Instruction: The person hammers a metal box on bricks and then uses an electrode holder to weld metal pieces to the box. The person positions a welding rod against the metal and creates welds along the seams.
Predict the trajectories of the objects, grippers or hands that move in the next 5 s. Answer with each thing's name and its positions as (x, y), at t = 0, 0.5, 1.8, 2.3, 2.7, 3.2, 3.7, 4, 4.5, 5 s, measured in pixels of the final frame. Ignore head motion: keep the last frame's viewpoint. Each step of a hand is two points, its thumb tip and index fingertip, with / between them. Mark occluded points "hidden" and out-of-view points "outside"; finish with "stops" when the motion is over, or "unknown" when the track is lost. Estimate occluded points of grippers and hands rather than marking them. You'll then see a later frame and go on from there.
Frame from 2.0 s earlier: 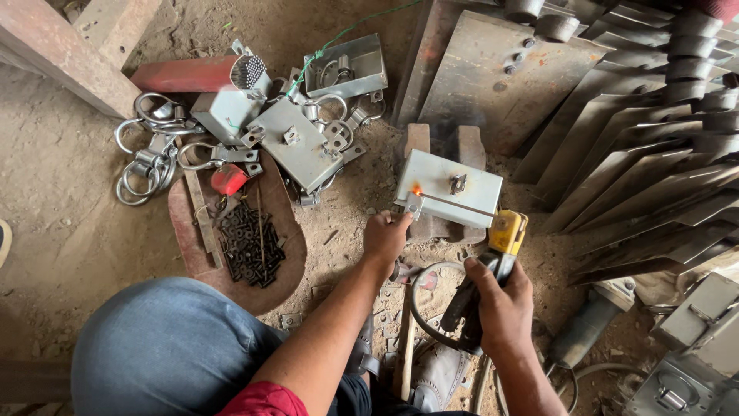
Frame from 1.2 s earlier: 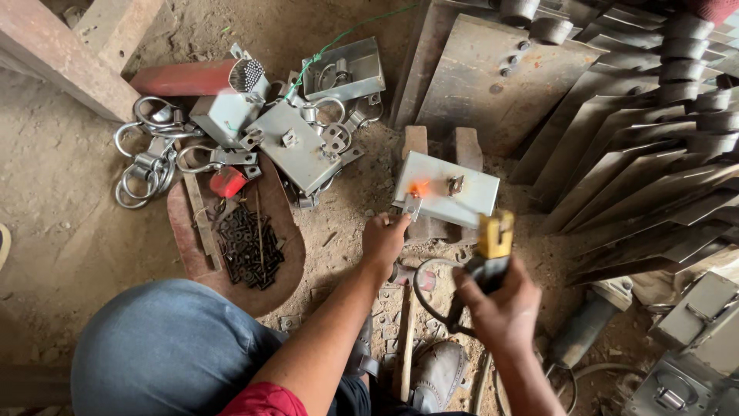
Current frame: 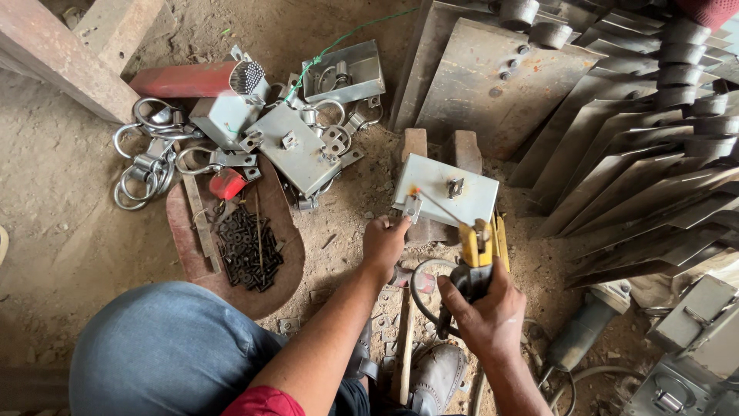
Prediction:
yellow and black electrode holder with welding rod: (478, 266) (477, 265) (477, 271) (475, 268) (486, 265) (476, 265) (475, 268) (473, 268) (498, 262) (507, 272)
left hand: (409, 220)/(407, 227) (408, 221)/(408, 233) (412, 222)/(410, 234) (401, 243)/(403, 236) (410, 219)/(406, 229) (411, 221)/(402, 242) (410, 226)/(405, 241) (411, 225)/(401, 244) (412, 222)/(399, 245) (467, 294)/(440, 307)
right hand: (441, 279)/(469, 278) (442, 279)/(469, 279) (443, 286)/(469, 284) (442, 285)/(468, 284) (449, 277)/(473, 271) (442, 280)/(469, 279) (443, 285)/(470, 283) (444, 284)/(470, 284) (460, 273)/(482, 267) (470, 275)/(487, 273)

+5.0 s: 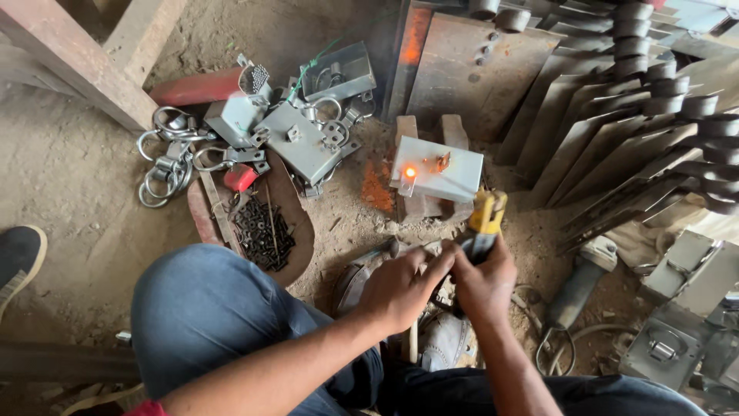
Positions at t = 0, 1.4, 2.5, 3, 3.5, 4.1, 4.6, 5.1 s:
yellow and black electrode holder with welding rod: (482, 235) (457, 240) (456, 238) (466, 234) (412, 253) stops
left hand: (445, 256)/(427, 276) (461, 294)/(422, 285) (462, 290)/(424, 252) (463, 293)/(430, 270) (434, 297)/(412, 285) (430, 291)/(410, 281) (429, 291)/(411, 278) (432, 291)/(430, 296)
right hand: (449, 242)/(466, 239) (423, 251)/(453, 247) (427, 251)/(451, 245) (433, 244)/(459, 242) (389, 277)/(421, 249) (384, 275)/(413, 250) (384, 279)/(413, 245) (387, 274)/(412, 263)

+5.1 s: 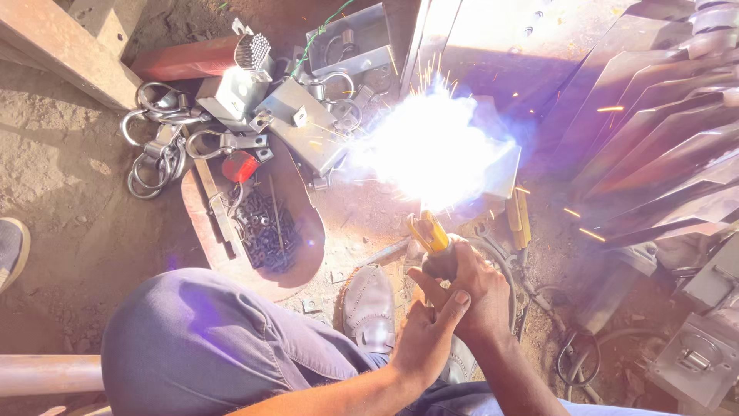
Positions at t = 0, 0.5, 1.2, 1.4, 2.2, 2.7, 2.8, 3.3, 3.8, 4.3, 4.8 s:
yellow and black electrode holder with welding rod: (436, 248) (445, 244) (442, 244) (536, 221) (614, 242) (605, 234) (607, 233) (598, 239) (609, 230) (587, 225) (569, 223)
small metal tab with a hole: hidden hidden hidden hidden (503, 164) (508, 125) (502, 132) (491, 129) (492, 138) stops
left hand: (464, 297)/(456, 297) (466, 301)/(441, 270) (470, 298)/(437, 273) (456, 275)/(435, 253) (513, 150)/(513, 146) (511, 118)/(520, 115) (501, 126)/(510, 126) (488, 125)/(505, 118) (491, 132)/(513, 118) (497, 133)/(513, 120) (498, 131)/(510, 117)
right hand: (414, 274)/(442, 264) (420, 272)/(453, 240) (419, 269)/(451, 244) (493, 229)/(520, 223) (575, 227)/(581, 236) (559, 229)/(569, 239) (563, 226)/(571, 234) (552, 234)/(565, 240) (558, 229)/(572, 235) (540, 225)/(556, 229) (528, 220)/(550, 228)

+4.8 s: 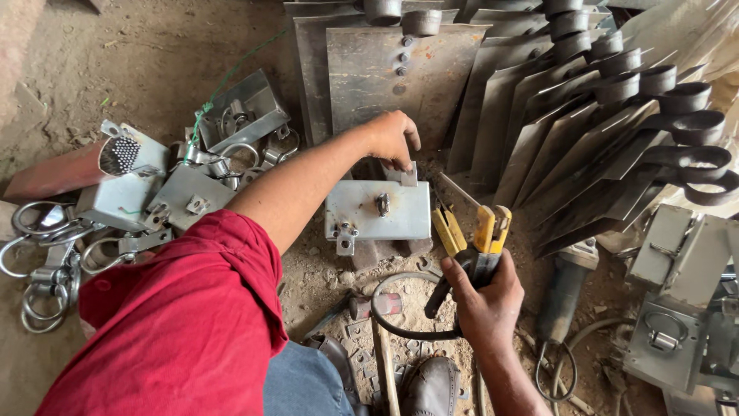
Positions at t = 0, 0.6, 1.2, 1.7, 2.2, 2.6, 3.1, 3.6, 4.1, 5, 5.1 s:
yellow and black electrode holder with welding rod: (486, 253) (464, 255) (476, 256) (468, 254) (462, 256) (463, 258) (456, 261) (456, 262) (464, 263) stops
left hand: (406, 168)/(415, 151) (401, 163)/(412, 149) (406, 149)/(412, 143) (401, 166)/(413, 143) (406, 150)/(412, 138) (405, 139)/(409, 138) (402, 139)/(408, 136) (400, 138)/(407, 135) (401, 148)/(406, 138) (398, 168)/(408, 146) (398, 168)/(407, 147)
right hand: (447, 261)/(472, 261) (425, 268)/(450, 266) (436, 264)/(460, 255) (429, 262)/(454, 261) (425, 266)/(451, 266) (423, 268)/(449, 265) (421, 270)/(447, 271) (422, 273)/(448, 272) (427, 270)/(452, 270) stops

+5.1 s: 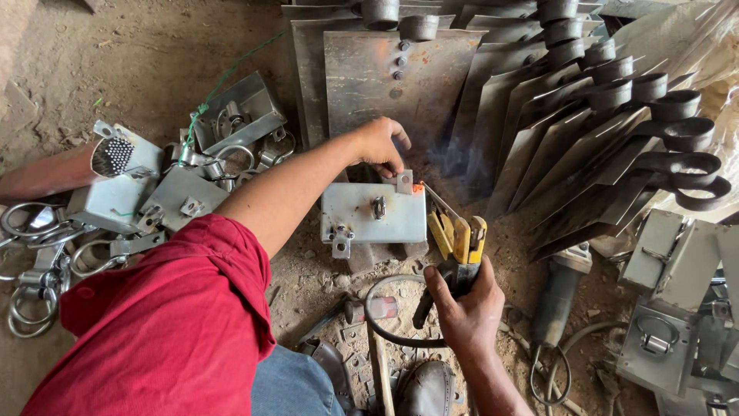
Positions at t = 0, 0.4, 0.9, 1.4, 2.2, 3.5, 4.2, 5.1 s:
yellow and black electrode holder with welding rod: (466, 263) (466, 261) (463, 262) (462, 262) (467, 262) (460, 257) (486, 255) (484, 258)
left hand: (399, 170)/(407, 150) (398, 167)/(407, 146) (399, 166)/(406, 147) (401, 168)/(407, 149) (401, 169)/(406, 151) (400, 158)/(407, 147) (397, 173)/(411, 153) (386, 142)/(413, 126)
right hand: (428, 269)/(453, 268) (429, 268)/(453, 265) (425, 269)/(450, 270) (426, 270)/(449, 267) (428, 269)/(454, 263) (422, 267)/(446, 270) (445, 257)/(468, 252) (448, 264)/(468, 264)

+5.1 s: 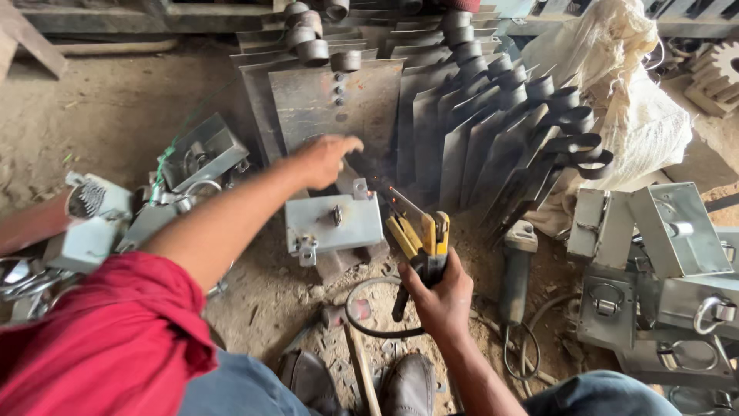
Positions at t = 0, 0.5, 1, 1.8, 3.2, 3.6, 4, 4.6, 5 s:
yellow and black electrode holder with welding rod: (434, 254) (397, 267) (379, 268) (379, 261) (378, 264) (399, 256) (403, 266) (396, 267) (396, 268)
left hand: (340, 163)/(362, 147) (384, 289)/(344, 273) (417, 289)/(370, 292) (418, 295)/(363, 283) (417, 298)/(377, 279) (429, 292)/(374, 268) (427, 295)/(401, 283) (425, 306)/(370, 285) (423, 303)/(379, 279)
right hand: (403, 264)/(422, 262) (373, 284)/(401, 274) (374, 288)/(396, 275) (363, 283)/(385, 270) (363, 284)/(387, 267) (375, 270)/(399, 259) (380, 280)/(406, 272) (374, 285)/(404, 278) (374, 285)/(399, 279)

